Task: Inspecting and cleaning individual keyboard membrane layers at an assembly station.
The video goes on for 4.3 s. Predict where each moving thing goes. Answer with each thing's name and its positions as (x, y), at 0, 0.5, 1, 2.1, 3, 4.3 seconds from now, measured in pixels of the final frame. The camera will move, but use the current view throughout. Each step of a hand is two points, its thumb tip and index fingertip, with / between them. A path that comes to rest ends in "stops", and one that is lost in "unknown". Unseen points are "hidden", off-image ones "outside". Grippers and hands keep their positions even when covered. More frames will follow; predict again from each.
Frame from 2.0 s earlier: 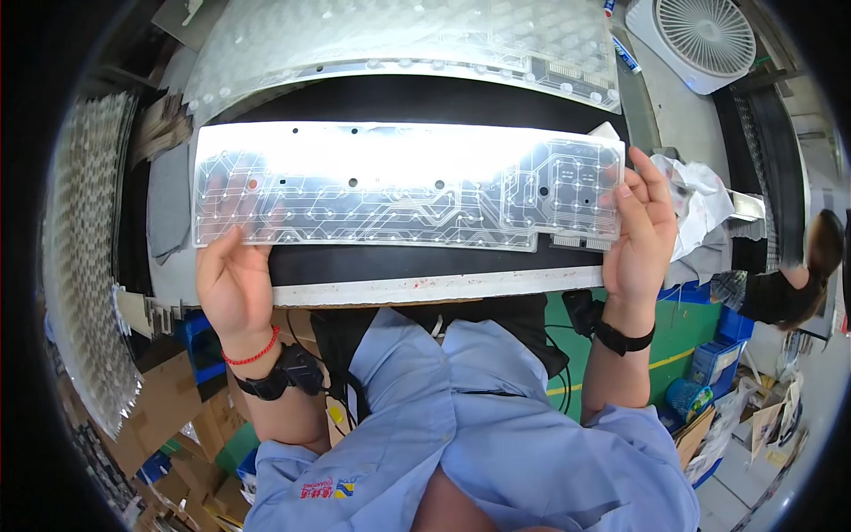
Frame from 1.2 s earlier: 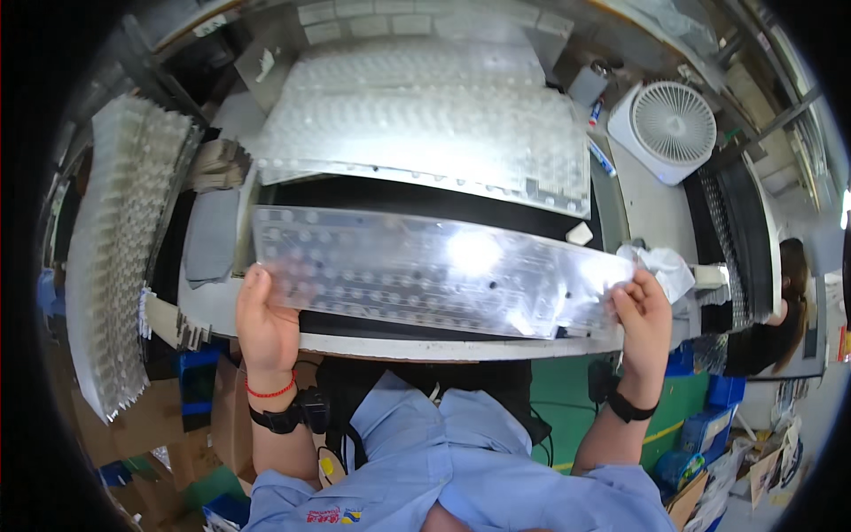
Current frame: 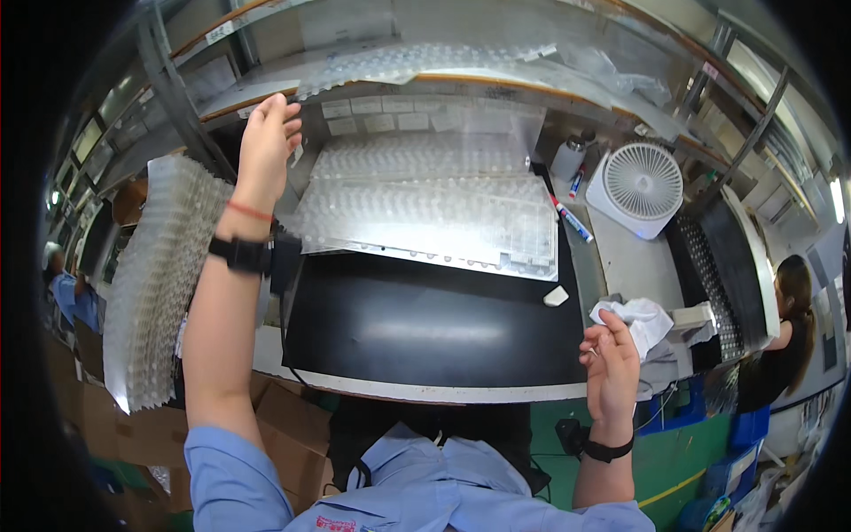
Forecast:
clear keyboard membrane with circuit traces: (425, 61) (400, 68) (400, 68) hidden hidden hidden
clear dotted keyboard membrane: hidden hidden (451, 142) (417, 324) (425, 318) (439, 359)
clear dotted keyboard membrane: hidden hidden (442, 262) (387, 390) (396, 374) (429, 336)
left hand: (279, 97)/(287, 98) (375, 248)/(387, 218) (346, 149)/(346, 147) (357, 287)/(361, 269) (281, 387)/(301, 385) (251, 333)/(272, 334)
right hand: (602, 335)/(599, 311) (564, 344)/(559, 326) (549, 304)/(538, 288) (524, 323)/(512, 318) (539, 344)/(537, 319) (547, 373)/(538, 337)

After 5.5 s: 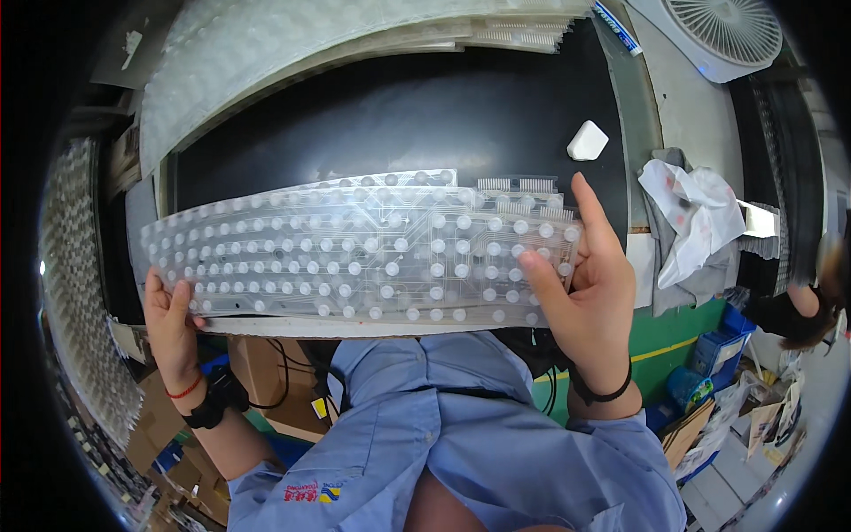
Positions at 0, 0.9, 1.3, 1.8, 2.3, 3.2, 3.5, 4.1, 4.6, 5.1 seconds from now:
clear dotted keyboard membrane: (366, 263) (347, 258) (346, 254) (348, 268) (350, 269) (345, 259) (361, 251) (436, 258) (383, 224) (358, 205)
clear dotted keyboard membrane: (366, 213) (350, 223) (348, 225) (346, 234) (350, 232) (349, 234) (366, 213) (375, 194) (320, 167) (281, 162)
left hand: (182, 280)/(178, 256) (170, 288)/(161, 259) (167, 294)/(158, 265) (166, 292)/(163, 253) (167, 289)/(165, 252) (153, 273)/(180, 253) (190, 261)/(207, 244) (202, 226)/(211, 201) (151, 190)/(163, 164) (110, 191)/(127, 162)
right hand: (528, 253)/(571, 183) (541, 239)/(565, 180) (542, 243)/(557, 182) (514, 242)/(515, 177) (516, 247)/(521, 175) (581, 238)/(584, 210) (630, 251)/(636, 243) (669, 262)/(670, 247) (652, 261)/(646, 232) (563, 268)/(614, 203)

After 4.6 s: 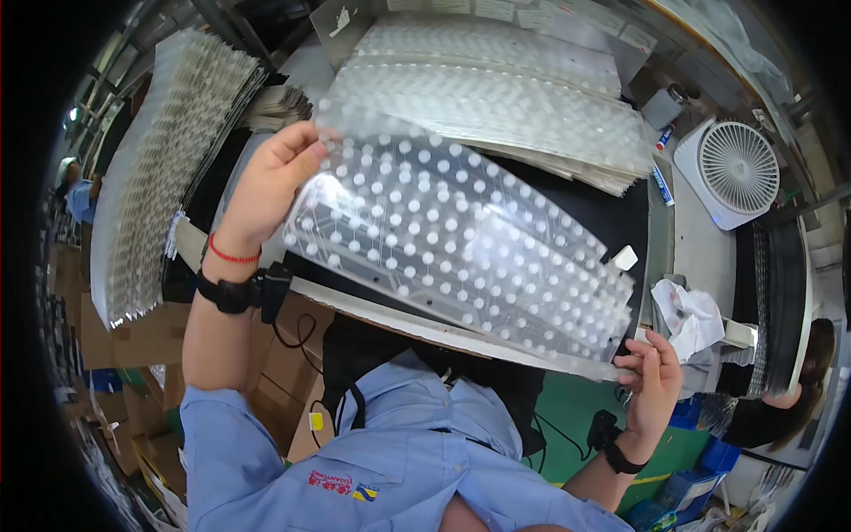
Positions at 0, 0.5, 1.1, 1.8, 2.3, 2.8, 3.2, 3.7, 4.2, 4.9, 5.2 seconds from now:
clear dotted keyboard membrane: (459, 279) (450, 256) (452, 283) (448, 290) (420, 275) (426, 275) (419, 277) (421, 276) (421, 274) (430, 275) (436, 273)
clear dotted keyboard membrane: (465, 213) (454, 196) (464, 136) (472, 113) stops
small white eraser: (624, 258) (624, 258) (624, 258) (624, 258) (624, 258) (624, 258) (556, 313) (550, 312) (530, 316) (532, 314) (551, 329)
left hand: (323, 150)/(341, 139) (291, 120)/(315, 113) (299, 79)/(318, 74) (307, 115)/(323, 92) (483, 304)/(506, 289) (466, 329)/(482, 325) (465, 336)/(489, 336) (466, 330)/(488, 332) (467, 331)/(484, 332) (472, 325)/(482, 325) (476, 328)/(482, 322)
right hand: (649, 350)/(648, 331) (585, 345)/(630, 304) (597, 347)/(602, 338) (587, 339)/(590, 311) (552, 329)/(566, 298) (624, 271)/(633, 240) (553, 322)/(554, 304) (552, 324)/(549, 303) (536, 329)/(529, 311) (540, 328)/(535, 309) (555, 347)/(555, 330)

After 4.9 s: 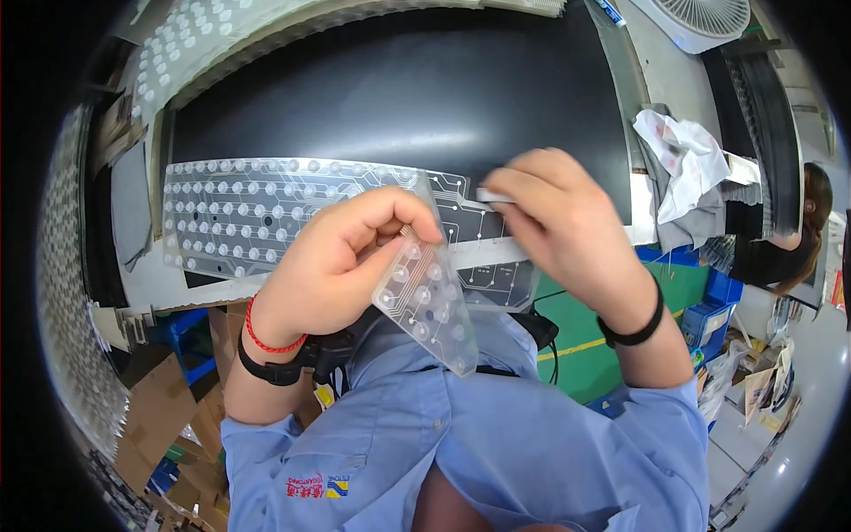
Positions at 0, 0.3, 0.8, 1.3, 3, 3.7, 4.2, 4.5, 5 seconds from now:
clear dotted keyboard membrane: (332, 202) (330, 196) (338, 192) (344, 193) (330, 202) (358, 206) (344, 150) outside outside
small white eraser: (493, 196) (525, 207) (598, 217) (611, 125) (622, 88) stops
white cloth with red stains: (682, 160) (682, 160) (682, 160) (682, 160) (692, 219) (656, 149) stops
left hand: (416, 243)/(430, 236) (423, 246)/(428, 234) (411, 247)/(428, 243) (413, 251)/(431, 244) (399, 270)/(413, 259) (351, 352)/(400, 327) (379, 342)/(423, 324) (386, 336)/(432, 316) (393, 332)/(435, 309)
right hand: (510, 209)/(494, 188) (537, 229)/(531, 208) (597, 228)/(591, 210) (614, 138)/(625, 107) (721, 207)/(714, 197) (567, 249)/(554, 218) (627, 114)/(606, 87) outside outside

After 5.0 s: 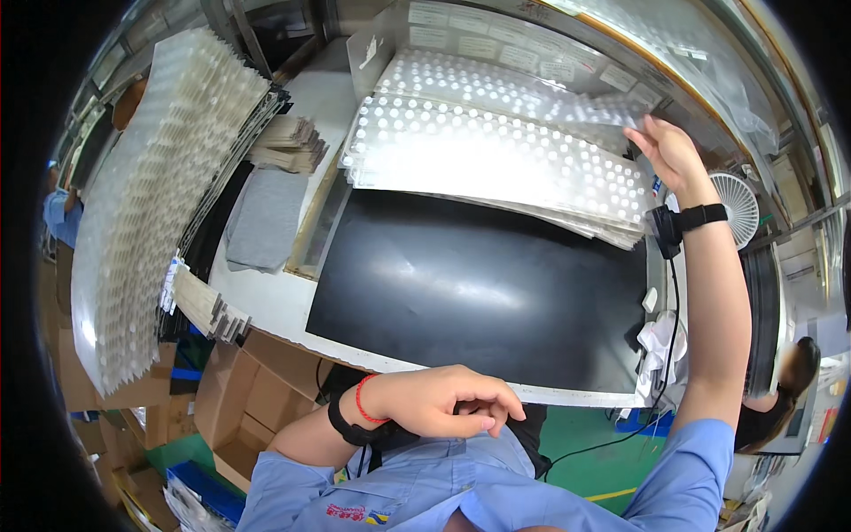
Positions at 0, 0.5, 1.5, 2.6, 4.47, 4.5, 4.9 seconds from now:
clear dotted keyboard membrane: (495, 157) (498, 159) (538, 190) (452, 343) (437, 333) stops
small white eraser: (650, 301) (650, 301) (650, 301) (650, 301) (648, 306) (639, 313) (555, 354)
left hand: (487, 425)/(519, 417) (485, 424)/(515, 417) (481, 419)/(509, 416) (518, 414)/(546, 400) (508, 374)/(525, 369) (509, 375)/(525, 370) (503, 379)/(518, 376)
right hand: (647, 121)/(639, 119) (640, 182)/(651, 187) (680, 253)/(674, 244) (584, 410)/(575, 391) (655, 306)/(655, 302) (649, 312)/(648, 309) (563, 367)/(561, 353)

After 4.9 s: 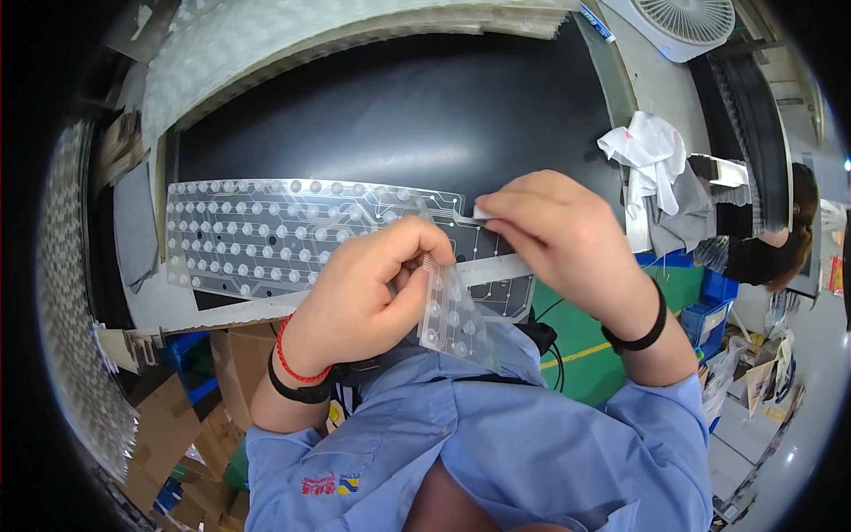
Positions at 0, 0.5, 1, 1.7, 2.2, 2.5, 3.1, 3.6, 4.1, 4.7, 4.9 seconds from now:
small white eraser: (483, 211) (469, 217) (529, 231) (503, 227) (589, 231) (571, 99) (573, 86) stops
white cloth with red stains: (646, 156) (646, 156) (646, 156) (646, 156) (646, 156) (646, 156) (666, 134) (677, 156) (594, 164) (575, 246) (469, 227)
left hand: (420, 271)/(439, 261) (425, 278)/(435, 263) (434, 286)/(431, 264) (429, 284)/(427, 262) (425, 286)/(424, 261) (425, 284)/(424, 259) (412, 283)/(418, 269) (414, 287)/(416, 273) (406, 293)/(408, 279) stops
right hand: (504, 227)/(491, 208) (494, 238)/(477, 217) (545, 245)/(536, 227) (527, 247)/(512, 227) (599, 242)/(593, 223) (565, 85)/(567, 78) (677, 136)/(663, 109) (700, 152)/(692, 125) (604, 208)/(588, 169) (600, 252)/(587, 232) (484, 262)/(466, 244)

